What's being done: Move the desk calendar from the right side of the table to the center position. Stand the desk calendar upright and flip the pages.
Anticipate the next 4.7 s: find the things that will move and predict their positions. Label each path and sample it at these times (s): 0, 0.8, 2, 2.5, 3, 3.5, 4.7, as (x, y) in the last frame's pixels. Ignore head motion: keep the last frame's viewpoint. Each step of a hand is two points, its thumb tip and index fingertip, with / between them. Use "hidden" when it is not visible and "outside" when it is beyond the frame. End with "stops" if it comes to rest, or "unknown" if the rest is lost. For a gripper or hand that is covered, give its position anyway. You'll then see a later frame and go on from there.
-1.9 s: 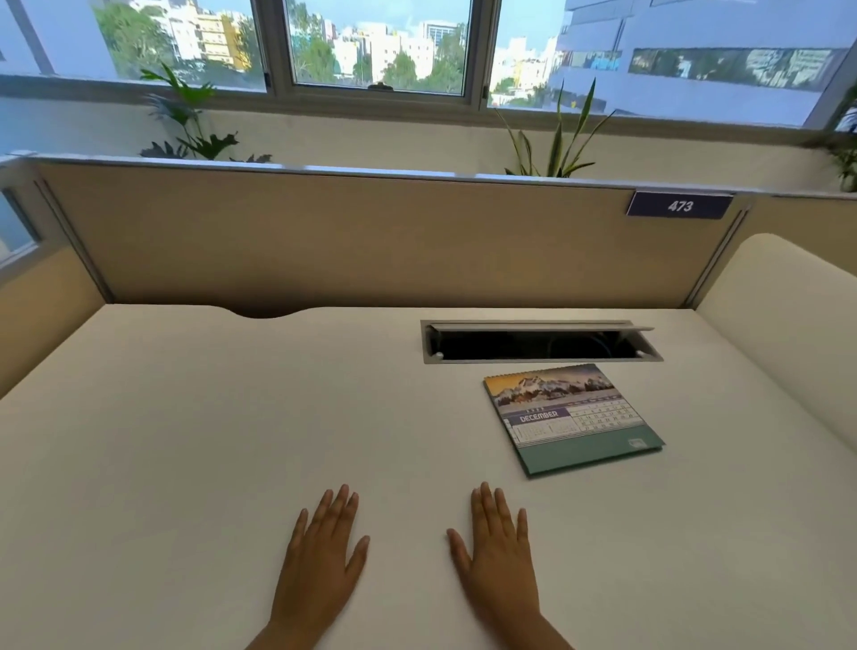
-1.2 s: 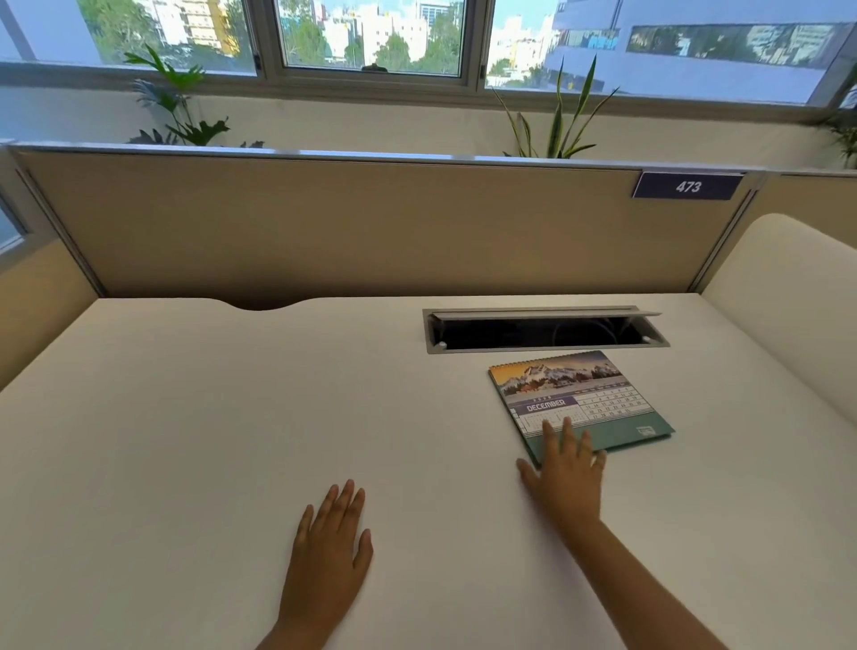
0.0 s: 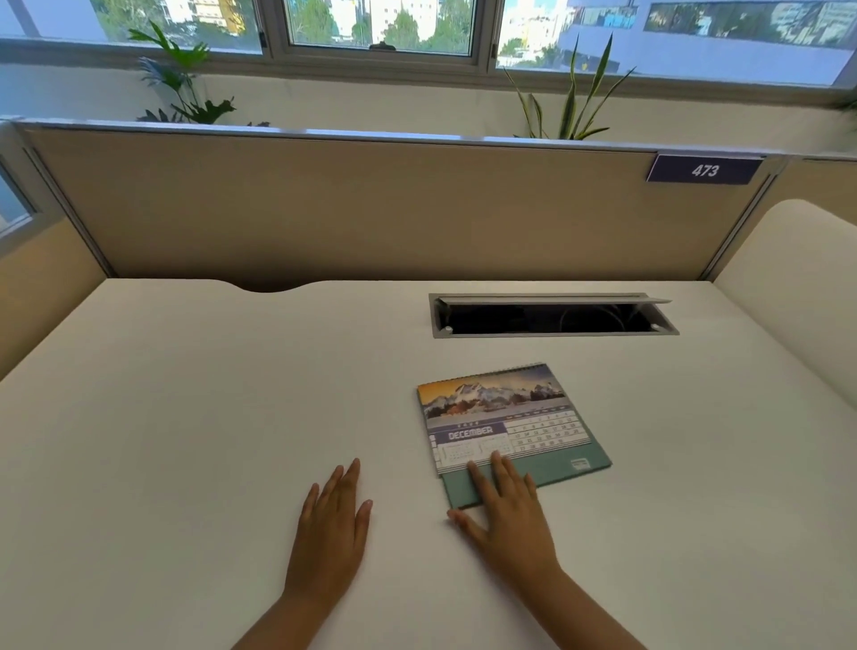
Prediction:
spiral-bound desk calendar: (508, 430) (450, 467) (442, 481) (440, 482) (446, 500) (449, 450) (450, 447)
left hand: (369, 499)/(356, 463) (353, 441)/(385, 450) (318, 408)/(349, 431) (322, 401)/(333, 418) (338, 398)/(358, 415) (343, 376)/(368, 376) (359, 370)/(347, 350)
right hand: (450, 508)/(471, 456) (524, 428)/(538, 435) (524, 386)/(533, 399) (520, 370)/(532, 401) (545, 400)/(547, 420) (560, 379)/(547, 384) (582, 369)/(540, 378)

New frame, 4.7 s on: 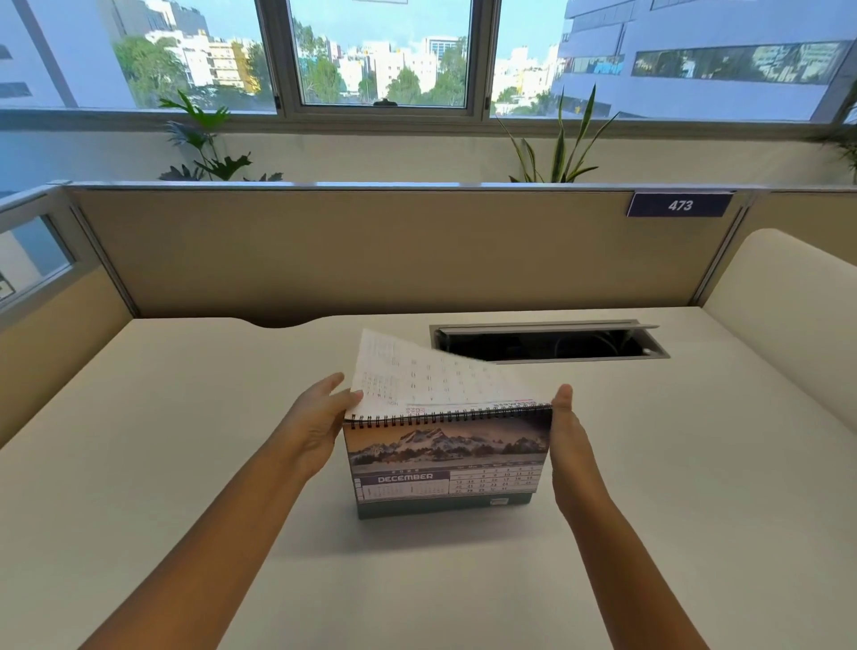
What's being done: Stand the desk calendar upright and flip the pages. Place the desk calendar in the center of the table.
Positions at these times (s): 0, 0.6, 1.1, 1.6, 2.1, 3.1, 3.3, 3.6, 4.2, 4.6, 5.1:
spiral-bound desk calendar: (447, 465) (457, 471) (446, 458) (447, 457) (449, 458) (446, 455) (448, 456) (446, 455) (444, 451) (444, 458) (438, 448)
left hand: (362, 393)/(352, 376) (323, 409)/(351, 384) (336, 390)/(354, 406) (342, 372)/(353, 387) (360, 390)/(364, 392) (340, 383)/(351, 401) (353, 378)/(355, 392) (337, 397)/(332, 409) (349, 408)/(350, 425) (345, 418)/(363, 438) (335, 408)/(362, 419)
right hand: (562, 387)/(529, 399) (582, 387)/(546, 395) (572, 388)/(542, 396) (566, 387)/(539, 395) (563, 387)/(537, 397) (566, 390)/(536, 395) (556, 390)/(531, 400) (547, 399)/(545, 404) (532, 408)/(537, 410) (524, 413)/(520, 422) (526, 386)/(510, 404)

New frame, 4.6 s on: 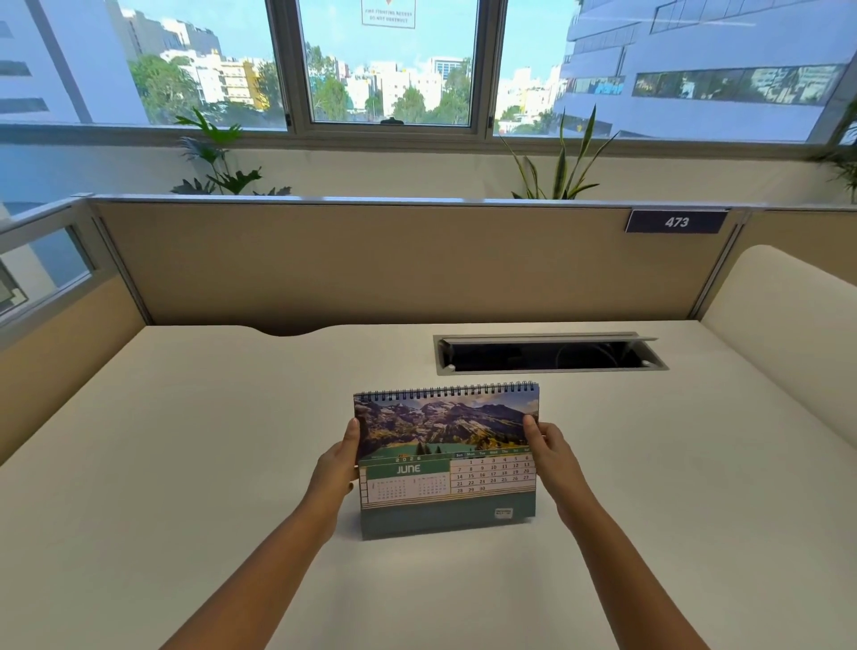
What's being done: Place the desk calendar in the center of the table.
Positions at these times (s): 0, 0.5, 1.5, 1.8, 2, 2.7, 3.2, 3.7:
left hand: (353, 421)/(369, 441) (343, 411)/(369, 422) (337, 458)/(367, 470) (336, 459)/(370, 478) (336, 459)/(367, 471) (318, 489)/(355, 496) (329, 495)/(353, 492) (328, 494)/(348, 487)
right hand: (525, 419)/(521, 428) (526, 392)/(510, 410) (526, 452)/(498, 458) (524, 455)/(499, 455) (524, 456)/(498, 453) (543, 484)/(533, 462) (516, 508)/(518, 478) (515, 508)/(523, 478)

